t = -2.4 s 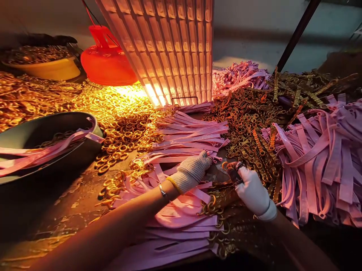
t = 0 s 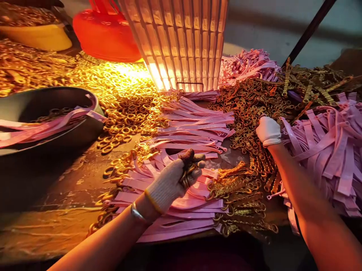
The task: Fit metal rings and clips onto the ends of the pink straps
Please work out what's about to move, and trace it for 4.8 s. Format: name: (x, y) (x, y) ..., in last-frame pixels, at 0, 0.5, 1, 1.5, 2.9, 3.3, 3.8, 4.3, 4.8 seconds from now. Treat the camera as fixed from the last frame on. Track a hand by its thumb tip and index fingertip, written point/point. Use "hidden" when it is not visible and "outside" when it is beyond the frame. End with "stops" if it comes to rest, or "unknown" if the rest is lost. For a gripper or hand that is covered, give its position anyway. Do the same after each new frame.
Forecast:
handful of gold metal rings: (186, 178) (192, 183) (193, 179) hidden (194, 176) (190, 178) (184, 181) (184, 183) (185, 185)
pink strap: hidden hidden hidden hidden (181, 146) (180, 147) (198, 171) (197, 181) (195, 184)
gold metal clip: hidden (216, 156) (207, 157) (208, 153) (214, 158) (225, 149) (210, 163) (209, 167) (208, 174)
left hand: (194, 153)/(200, 157) (205, 160)/(210, 152) (202, 153)/(203, 161) (204, 165)/(208, 151) (206, 152)/(205, 158) (211, 158)/(215, 156) (204, 158)/(203, 166) (207, 169)/(206, 175) (206, 175)/(209, 176)
right hand: (266, 124)/(264, 124) (217, 157)/(212, 147) (207, 155)/(209, 145) (208, 158)/(209, 148) (219, 164)/(219, 165) (227, 155)/(222, 155) unknown

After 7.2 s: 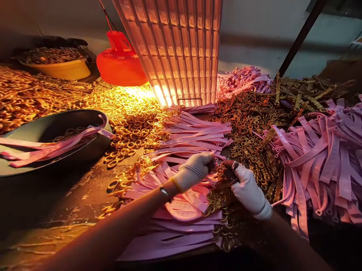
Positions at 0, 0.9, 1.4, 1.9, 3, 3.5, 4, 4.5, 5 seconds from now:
handful of gold metal rings: hidden hidden hidden hidden (183, 197) (186, 193) (189, 189) (191, 185) (199, 187)
pink strap: (178, 160) (172, 172) (197, 178) (192, 179) hidden hidden hidden hidden hidden
gold metal clip: (224, 167) (211, 177) (215, 180) (230, 172) hidden hidden hidden hidden hidden
gold metal clip: hidden hidden hidden (261, 141) (208, 173) (219, 161) (209, 168) (203, 185) (216, 172)
left hand: (213, 164)/(213, 166) (201, 181)/(202, 186) (194, 178)/(192, 175) unknown
right hand: (229, 179)/(218, 166) (221, 185)/(212, 181) (225, 192)/(222, 191) (265, 150)/(259, 154) (209, 180)/(207, 164) (212, 171)/(212, 162) (214, 179)/(207, 165) (209, 188)/(209, 192) (217, 182)/(217, 187)

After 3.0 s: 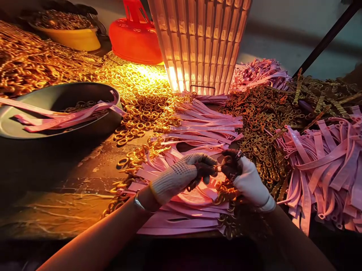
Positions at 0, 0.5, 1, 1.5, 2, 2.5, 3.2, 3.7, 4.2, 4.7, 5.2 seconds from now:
handful of gold metal rings: (193, 184) (197, 180) (200, 177) (204, 173) (211, 177) hidden hidden hidden (183, 186) (190, 187) hidden
pink strap: hidden hidden hidden hidden (205, 138) (187, 140) (183, 148) (192, 149) (186, 148) stops
gold metal clip: (222, 163) (235, 153) (222, 159) (213, 175) (228, 164) (231, 156) (213, 160) (209, 168) (237, 165) hidden hidden
gold metal clip: hidden hidden hidden hidden hidden hidden hidden hidden (268, 134) (248, 139) (215, 162)
left hand: (214, 169)/(216, 167) (212, 177)/(223, 150) (217, 165)/(214, 166) (218, 151)/(217, 151) (224, 156)/(224, 157) (210, 143)/(214, 144) (209, 163)/(206, 170) unknown
right hand: (220, 170)/(219, 154) (224, 163)/(224, 154) (224, 170)/(218, 156) (218, 179)/(217, 183) (225, 174)/(225, 179) (236, 171)/(227, 162) (221, 171)/(217, 169) (218, 176)/(215, 173) (269, 143)/(262, 142) (254, 144)/(245, 137) (220, 170)/(215, 172)

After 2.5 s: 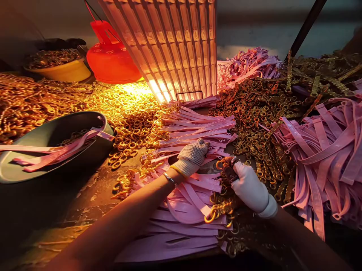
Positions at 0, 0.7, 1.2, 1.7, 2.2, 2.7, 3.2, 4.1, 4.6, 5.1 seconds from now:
handful of gold metal rings: hidden hidden hidden (172, 207) (181, 207) hidden hidden hidden hidden hidden
pink strap: (178, 153) (164, 168) (175, 167) (165, 168) (165, 168) (165, 168) (165, 168) (165, 168) hidden hidden
pink strap: hidden hidden hidden hidden hidden hidden (200, 159) (205, 173) (202, 182) (176, 173)
gold metal clip: (224, 163) (204, 172) (203, 180) (230, 174) hidden hidden hidden hidden hidden hidden
gold metal clip: hidden hidden hidden (262, 131) (239, 142) (203, 176) (212, 174) (213, 173) (207, 175) (215, 181)
left hand: (203, 150)/(208, 150) (199, 177)/(198, 184) unknown
right hand: (233, 179)/(221, 170) (216, 181)/(212, 179) (214, 187)/(210, 184) (266, 141)/(259, 141) (248, 145)/(238, 139) (214, 181)/(209, 184) (220, 181)/(215, 181) (227, 183)/(217, 177) (222, 187)/(216, 184) (226, 189)/(215, 177)

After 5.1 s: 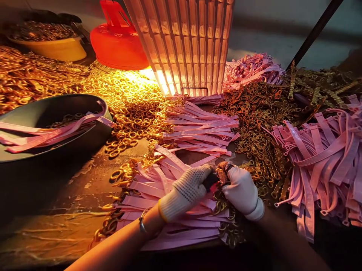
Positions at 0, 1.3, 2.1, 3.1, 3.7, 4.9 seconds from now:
pink strap: (181, 164) (177, 161) (175, 156) stops
pink strap: hidden hidden (195, 152) (196, 148) (194, 147) (203, 159)
gold metal clip: (221, 174) (221, 182) (232, 176) hidden hidden hidden
gold metal clip: hidden hidden hidden (264, 153) (230, 153) (228, 161)
left hand: (211, 177)/(213, 182) (214, 174)/(216, 179) (196, 165)/(209, 166) (225, 162)/(227, 160) (225, 161)/(228, 161) (200, 175)/(210, 177)
right hand: (228, 183)/(218, 171) (235, 186)/(233, 187) (272, 152)/(270, 150) (267, 143)/(262, 139) (238, 166)/(230, 153) (233, 166)/(229, 165)

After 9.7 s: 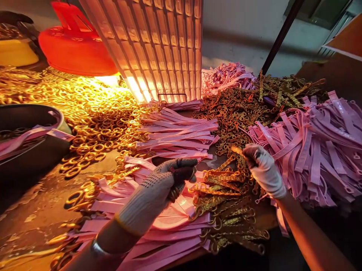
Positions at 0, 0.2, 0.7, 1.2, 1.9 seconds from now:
handful of gold metal rings: (173, 193) (171, 192) (191, 198) hidden hidden
gold metal clip: (239, 152) (241, 163) hidden hidden hidden
gold metal clip: hidden hidden (230, 163) (226, 172) (216, 194)
left hand: (195, 168)/(195, 162) (191, 163)/(190, 162) (211, 173)/(207, 161) (205, 186)/(199, 163) (214, 185)/(208, 163)
right hand: (250, 159)/(244, 154) (263, 186)/(248, 178) (242, 154)/(242, 157) unknown

